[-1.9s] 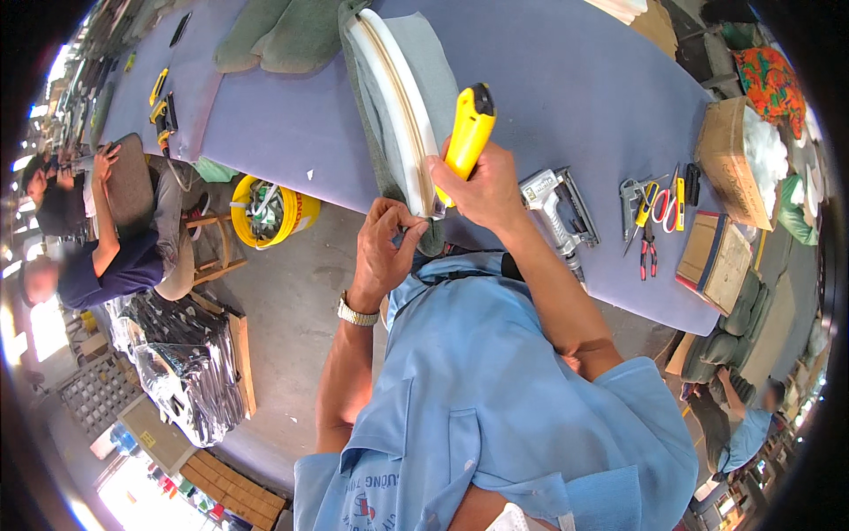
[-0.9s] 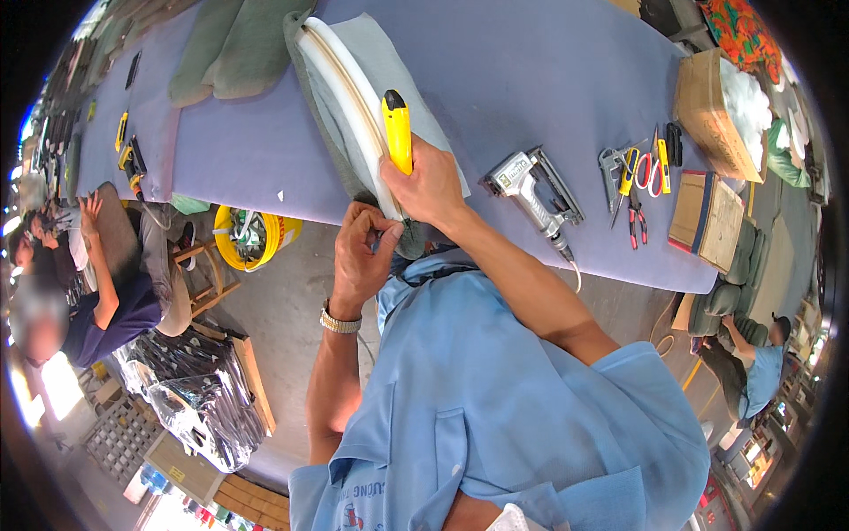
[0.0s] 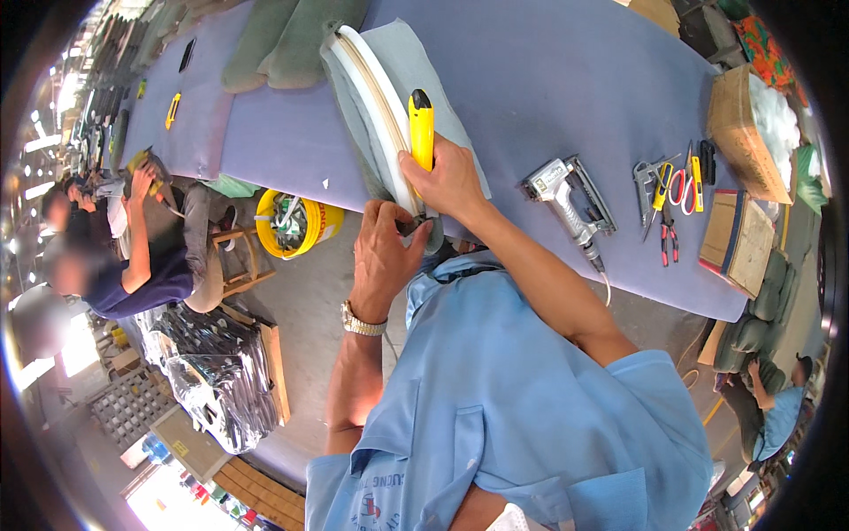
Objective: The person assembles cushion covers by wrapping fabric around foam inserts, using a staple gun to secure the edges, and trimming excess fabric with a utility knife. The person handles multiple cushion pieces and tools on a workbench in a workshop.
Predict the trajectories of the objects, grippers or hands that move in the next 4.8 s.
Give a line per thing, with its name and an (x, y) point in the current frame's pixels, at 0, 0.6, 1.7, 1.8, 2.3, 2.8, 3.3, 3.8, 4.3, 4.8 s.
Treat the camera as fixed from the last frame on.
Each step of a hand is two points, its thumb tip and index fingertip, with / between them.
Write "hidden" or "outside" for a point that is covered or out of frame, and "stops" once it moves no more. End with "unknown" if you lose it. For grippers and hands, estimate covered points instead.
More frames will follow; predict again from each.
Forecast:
green fabric cushion with exposed white foam: (387, 126) (392, 118) (402, 123) (402, 124) (400, 116) (397, 108) (399, 116) stops
yellow utility knife: (422, 137) (427, 131) (444, 138) (445, 138) (443, 135) (448, 137) (437, 137) (436, 137) (445, 139) (445, 129)
left hand: (425, 226)/(407, 219) (417, 217)/(405, 222) (405, 197)/(407, 203) (406, 196)/(406, 202) (412, 188)/(407, 192) (422, 207)/(413, 177) (419, 204)/(407, 205) (415, 204)/(407, 210) (421, 205)/(415, 210) (415, 203)/(408, 209)
right hand: (402, 157)/(414, 149) (408, 147)/(421, 145) (426, 153)/(439, 158) (426, 154)/(439, 159) (425, 147)/(439, 152) (426, 149)/(439, 155) (418, 152)/(431, 156) (421, 155)/(432, 154) (428, 155)/(439, 154) (426, 142)/(436, 145)

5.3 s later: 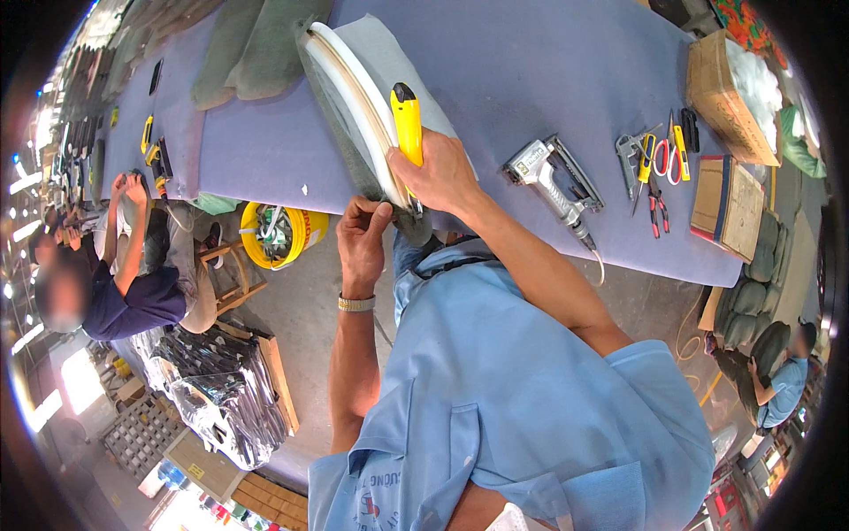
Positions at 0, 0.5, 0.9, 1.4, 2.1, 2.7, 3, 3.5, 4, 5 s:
green fabric cushion with exposed white foam: (365, 117) (374, 116) (376, 112) (380, 112) (378, 113) (355, 128) (334, 142) (327, 110) (347, 101) (369, 150)
yellow utility knife: (409, 134) (416, 134) (417, 128) (423, 128) (419, 128) (372, 126) (424, 102) (572, 88) stops
left hand: (386, 206)/(382, 212) (398, 202)/(396, 208) (404, 201)/(399, 206) (406, 202)/(400, 208) (402, 205)/(394, 211) (380, 237)/(347, 215) (392, 239)/(348, 225) (325, 217)/(284, 193) (320, 216)/(285, 172) (402, 236)/(397, 214)
right hand: (394, 153)/(404, 151) (403, 152)/(414, 147) (406, 146)/(417, 150) (408, 149)/(426, 157) (403, 146)/(415, 150) (354, 146)/(371, 145) (407, 96)/(422, 113) (570, 99)/(586, 93) (443, 117)/(437, 122) (420, 188)/(435, 201)

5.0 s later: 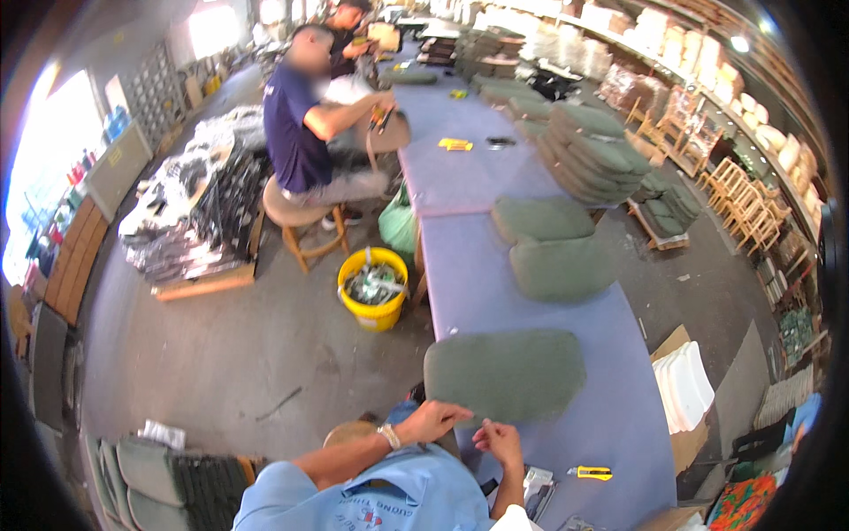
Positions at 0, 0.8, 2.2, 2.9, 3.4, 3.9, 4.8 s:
green fabric cushion with exposed white foam: (505, 374) (505, 374) (511, 403) (513, 382) (569, 332) (553, 317) (564, 337)
left hand: (455, 423)/(469, 413) (455, 384)/(468, 375) (449, 347)/(450, 344) (487, 353)/(473, 356) (516, 343)/(513, 340) (458, 268)/(467, 255) (443, 282)/(455, 272)
right hand: (486, 419)/(476, 431) (559, 381)/(557, 381) (501, 451)/(494, 450) (539, 420)/(536, 421) (597, 348)/(607, 341) (579, 350)/(595, 330) (587, 352)/(582, 343)

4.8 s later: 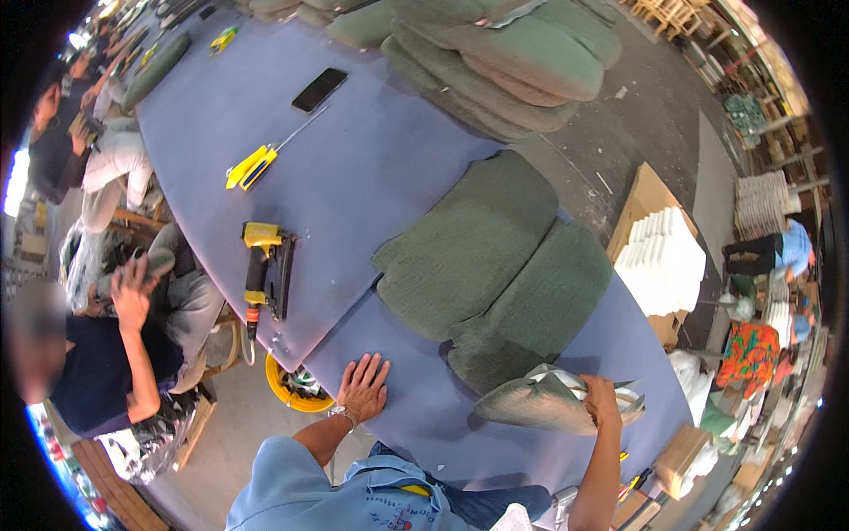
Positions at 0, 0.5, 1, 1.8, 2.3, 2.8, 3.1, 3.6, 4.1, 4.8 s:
green fabric cushion with exposed white foam: (557, 402) (551, 420) (505, 444) (507, 452) stops
green fabric cushion cover: (467, 247) (467, 247) (467, 247) (467, 247) (467, 247) (467, 247) (467, 247) (467, 247) (467, 247) (478, 228)
left hand: (383, 389)/(386, 364) (382, 389)/(386, 363) (383, 390)/(384, 362) (395, 370)/(391, 349) unknown
right hand: (586, 397)/(577, 379) (575, 417)/(565, 404) (514, 477)/(508, 460) (522, 486)/(527, 479) (535, 458)/(536, 458) (534, 462)/(535, 461) (531, 470)/(530, 469) (533, 475)/(531, 474) (587, 434)/(587, 425) (548, 332)/(551, 323)

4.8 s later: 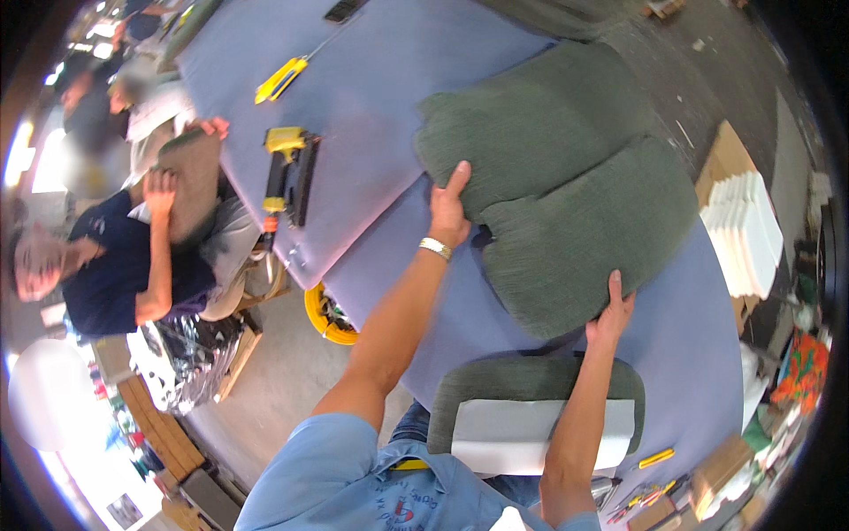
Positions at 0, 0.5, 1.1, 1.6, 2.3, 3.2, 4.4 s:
green fabric cushion with exposed white foam: (533, 412) (533, 412) (533, 412) (536, 425) (499, 392) (538, 409) (550, 397)
green fabric cushion cover: (590, 239) (611, 231) (619, 228) (613, 269) stops
green fabric cushion cover: (531, 126) (533, 127) (540, 132) (514, 158) stops
left hand: (460, 165)/(461, 158) (474, 174)/(475, 180) (466, 167)/(474, 181) (457, 363)/(454, 344) (407, 415)/(393, 377) (465, 455)/(473, 408) (487, 443)/(495, 392)
right hand: (616, 272)/(621, 265) (640, 265)/(650, 265) (639, 249)/(656, 248) (647, 410)/(651, 398) (578, 377)/(580, 364) (575, 365)/(557, 362) (577, 363)/(565, 356)

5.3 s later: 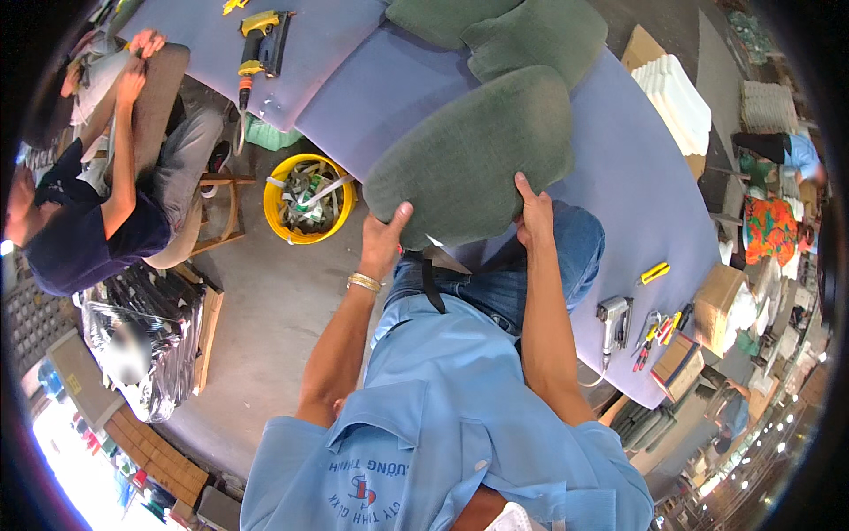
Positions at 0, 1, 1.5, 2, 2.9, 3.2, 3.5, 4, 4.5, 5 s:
green fabric cushion with exposed white foam: (471, 159) (539, 219) (538, 219) (541, 215) (559, 213) (558, 200) (559, 205) (551, 205) (557, 187) (549, 200)
left hand: (411, 207)/(400, 195) (453, 206)/(463, 220) (447, 207)/(446, 209) (456, 281)/(465, 233) (493, 263)/(500, 216) (477, 252)/(468, 214) (477, 255)/(474, 215) (473, 254)/(476, 217) (469, 240)/(478, 217) (471, 256)/(475, 227)
right hand: (523, 172)/(523, 180) (507, 242)/(508, 279) (493, 246)/(492, 283) (496, 257)/(502, 273) (519, 232)/(504, 269) (495, 221)/(487, 258) (503, 222)/(487, 260) (500, 227)/(485, 269) (499, 203)/(487, 248) (494, 229)/(485, 271)

